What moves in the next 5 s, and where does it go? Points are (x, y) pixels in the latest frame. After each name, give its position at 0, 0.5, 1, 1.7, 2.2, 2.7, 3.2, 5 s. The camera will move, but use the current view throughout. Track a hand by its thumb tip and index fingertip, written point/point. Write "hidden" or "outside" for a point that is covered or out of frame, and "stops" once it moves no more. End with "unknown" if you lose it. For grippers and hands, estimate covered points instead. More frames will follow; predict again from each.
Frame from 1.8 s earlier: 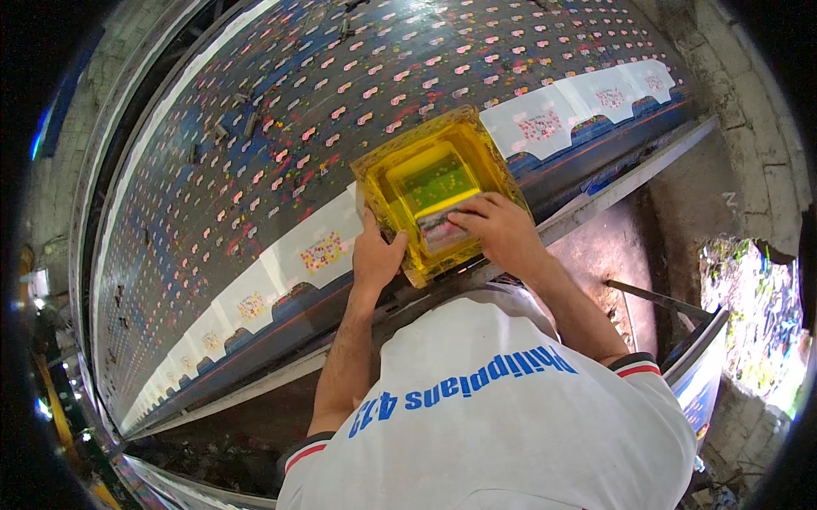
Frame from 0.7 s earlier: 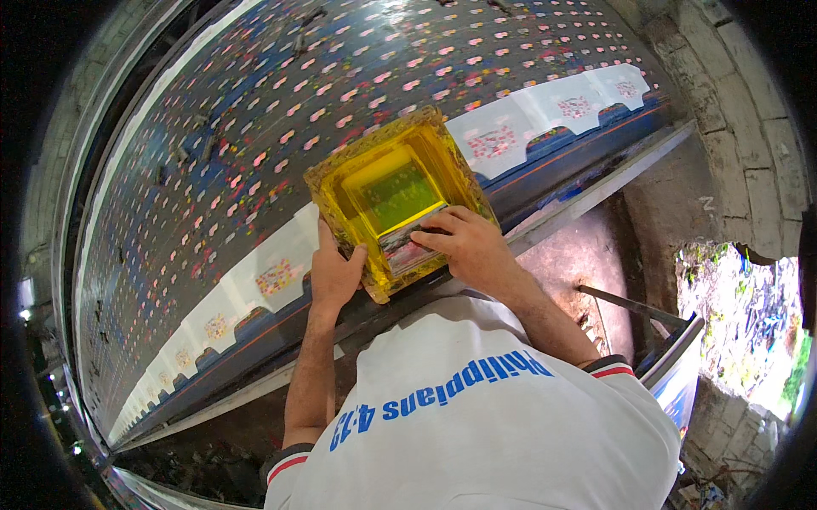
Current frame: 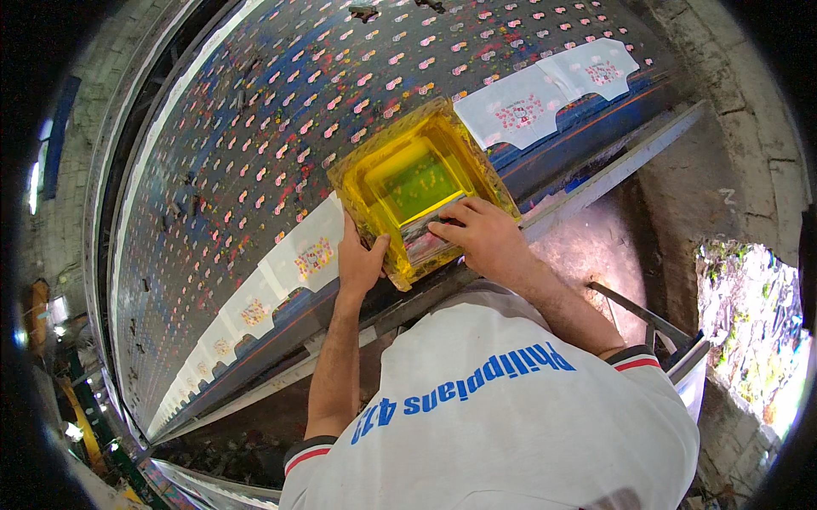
yellow screen printing frame: (423, 193) (424, 190) (426, 192) (460, 164) (525, 128) (516, 132) (524, 130) (593, 94)
ink-stained squeegee: (435, 229) (420, 204) (417, 185) (479, 201) (545, 161) (548, 159) (509, 100) (626, 106)
left hand: (383, 233)/(348, 198) (389, 233)/(350, 198) (393, 234)/(360, 202) (425, 210)/(379, 169) (483, 168)/(443, 130) (484, 168)/(440, 131) (497, 164)/(445, 129) (576, 118)/(536, 82)
right hand: (462, 244)/(435, 228) (446, 212)/(420, 199) (437, 182)/(416, 176) (514, 208)/(484, 194) (568, 175)/(549, 154) (570, 168)/(550, 152) (523, 103)/(505, 92) (642, 118)/(626, 97)

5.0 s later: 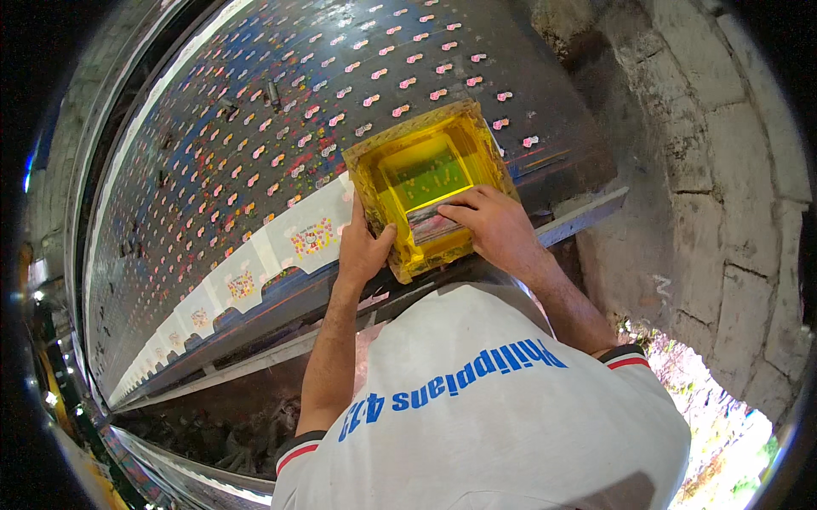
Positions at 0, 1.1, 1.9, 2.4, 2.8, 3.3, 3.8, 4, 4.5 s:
yellow screen printing frame: (431, 189) (433, 185) (435, 185) (430, 186) (435, 191) (434, 188) (596, 154) (614, 167) (557, 186)
ink-stained squeegee: (443, 218) (429, 215) (441, 167) (433, 184) (431, 174) (459, 218) (623, 189) (642, 190) (604, 206)
left hand: (392, 225)/(357, 183) (377, 207)/(356, 179) (374, 206)/(359, 178) (380, 205)/(362, 177) (385, 209)/(361, 184) (397, 217)/(356, 183) (556, 195)/(500, 157) (585, 209)/(532, 180) (542, 253)/(496, 242)
right hand: (471, 229)/(444, 208) (452, 211)/(428, 208) (470, 171)/(444, 154) (466, 190)/(438, 171) (462, 174)/(432, 162) (492, 224)/(470, 200) (637, 193)/(638, 171) (653, 187)/(653, 168) (611, 181)/(609, 175)

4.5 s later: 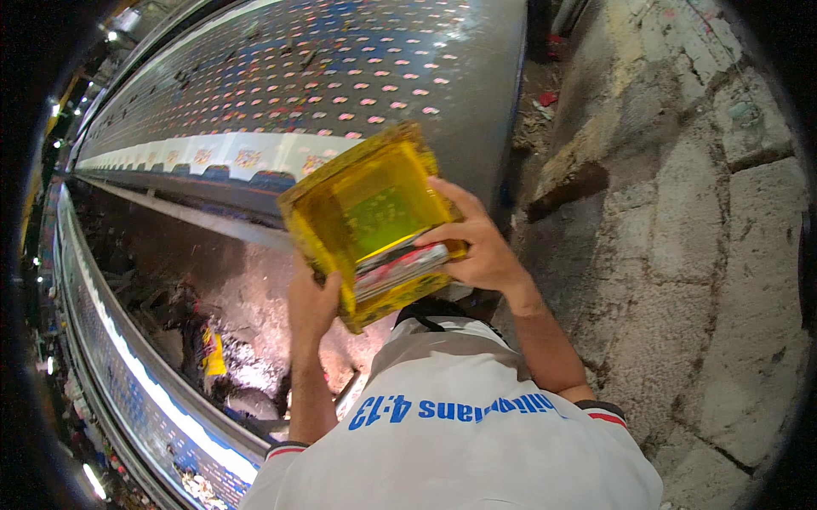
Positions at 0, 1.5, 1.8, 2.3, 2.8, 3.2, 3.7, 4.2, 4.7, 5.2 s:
yellow screen printing frame: (375, 226) (382, 80) (382, 95) (412, 57) outside outside outside outside outside outside
ink-stained squeegee: (401, 268) (431, 62) (430, 79) (452, 53) outside outside outside outside outside outside
left hand: (335, 270)/(310, 235) (338, 147)/(292, 145) (346, 171)/(304, 167) (380, 105)/(341, 97) outside outside outside outside outside outside
right hand: (437, 260)/(420, 242) (454, 75)/(437, 52) (456, 87)/(437, 66) (475, 61)/(457, 42) outside outside outside outside outside outside

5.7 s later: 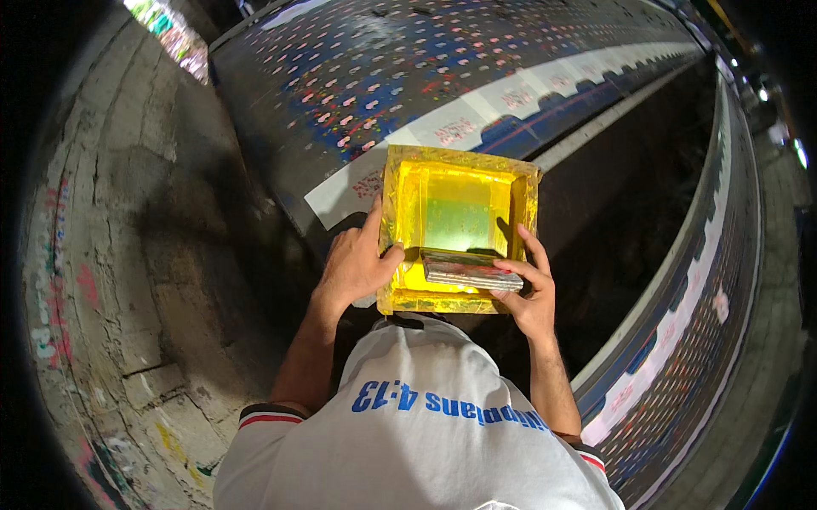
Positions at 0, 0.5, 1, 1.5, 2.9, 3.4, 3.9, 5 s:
yellow screen printing frame: (458, 229) (346, 205) (354, 199) (377, 198) (383, 197) (383, 198) (384, 190) (455, 147)
ink-stained squeegee: (471, 272) (370, 243) (381, 222) (405, 220) (373, 177) (395, 215) (399, 217) (474, 163)
left hand: (393, 247)/(372, 193) (305, 252)/(273, 220) (325, 245)/(294, 225) (353, 238)/(323, 218) (355, 231)/(324, 208) (353, 227)/(328, 215) (352, 229)/(317, 209) (422, 181)/(390, 160)
right hand: (487, 293)/(493, 262) (406, 243)/(386, 227) (419, 214)/(394, 203) (440, 217)/(416, 200) (392, 176)/(379, 170) (419, 213)/(394, 201) (431, 227)/(402, 207) (495, 171)/(475, 154)

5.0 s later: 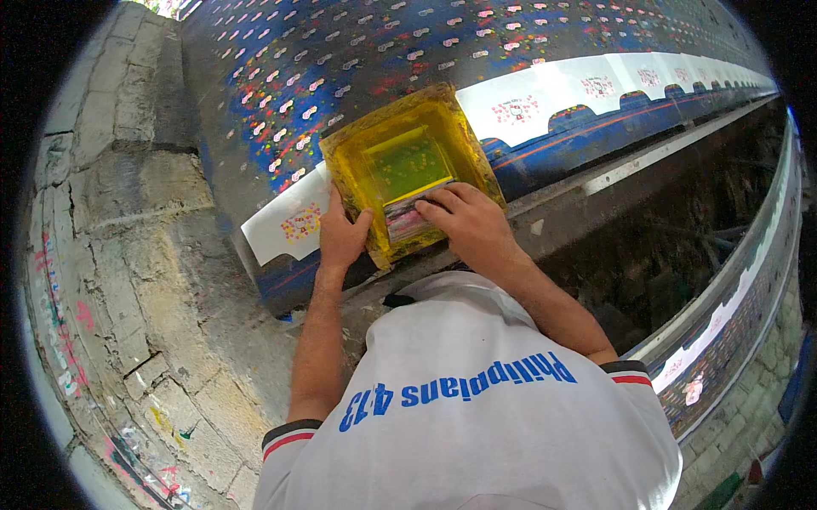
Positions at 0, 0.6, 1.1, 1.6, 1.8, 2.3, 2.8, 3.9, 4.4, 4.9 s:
yellow screen printing frame: (411, 173) (417, 173) (416, 175) (498, 132) (518, 125) (506, 130) (508, 129) (595, 99) (575, 107) (591, 105)
ink-stained squeegee: (420, 214) (398, 142) (428, 211) (515, 168) (536, 161) (541, 157) (514, 106) (614, 124) (618, 126) (597, 76)
left hand: (368, 209)/(337, 175) (380, 205)/(340, 174) (380, 208)/(342, 177) (452, 168)/(409, 128) (472, 158)/(436, 122) (467, 158)/(436, 121) (475, 159)/(434, 122) (556, 123)/(524, 81) (552, 128)/(523, 89) (567, 125)/(531, 85)
right hand: (448, 225)/(423, 203) (427, 142)/(401, 130) (459, 219)/(428, 200) (540, 186)/(521, 160) (558, 179)/(541, 155) (556, 170)/(544, 152) (538, 112)/(519, 97) (627, 138)/(617, 120) (629, 140)/(620, 122) (615, 81)/(599, 67)

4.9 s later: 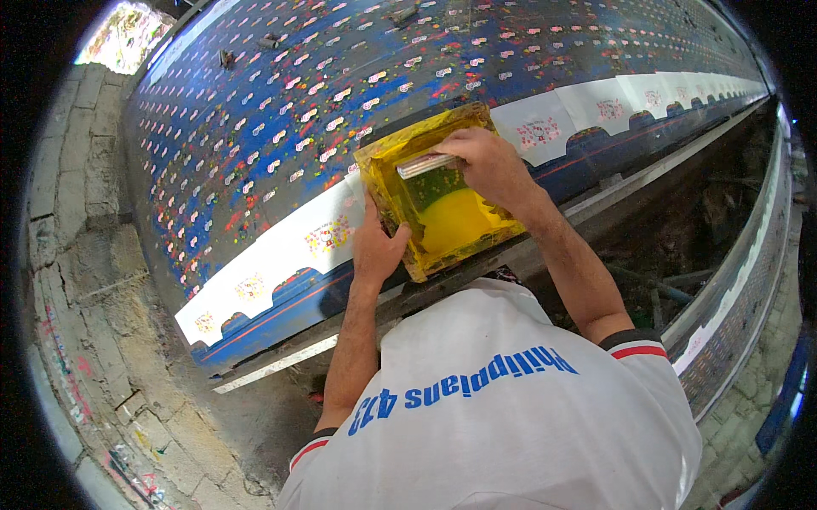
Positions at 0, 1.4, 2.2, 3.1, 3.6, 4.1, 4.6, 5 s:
yellow screen printing frame: (442, 190) (522, 153) (528, 147) (580, 126) (607, 118) (591, 123) (602, 123) (607, 120)
ink-stained squeegee: (430, 163) (557, 183) (530, 124) (600, 155) (629, 142) (623, 135) (603, 99) (624, 144)
left hand: (403, 226)/(363, 187) (491, 178)/(455, 140) (499, 178)/(456, 141) (545, 156)/(505, 113) (571, 141)/(544, 103) (572, 143)/(538, 105) stops
right hand: (460, 160)/(433, 149) (572, 194)/(560, 176) (551, 129)/(535, 114) (614, 169)/(604, 151) (636, 154)/(629, 138) (635, 146)/(627, 131) (618, 105)/(606, 91) (637, 152)/(627, 139)

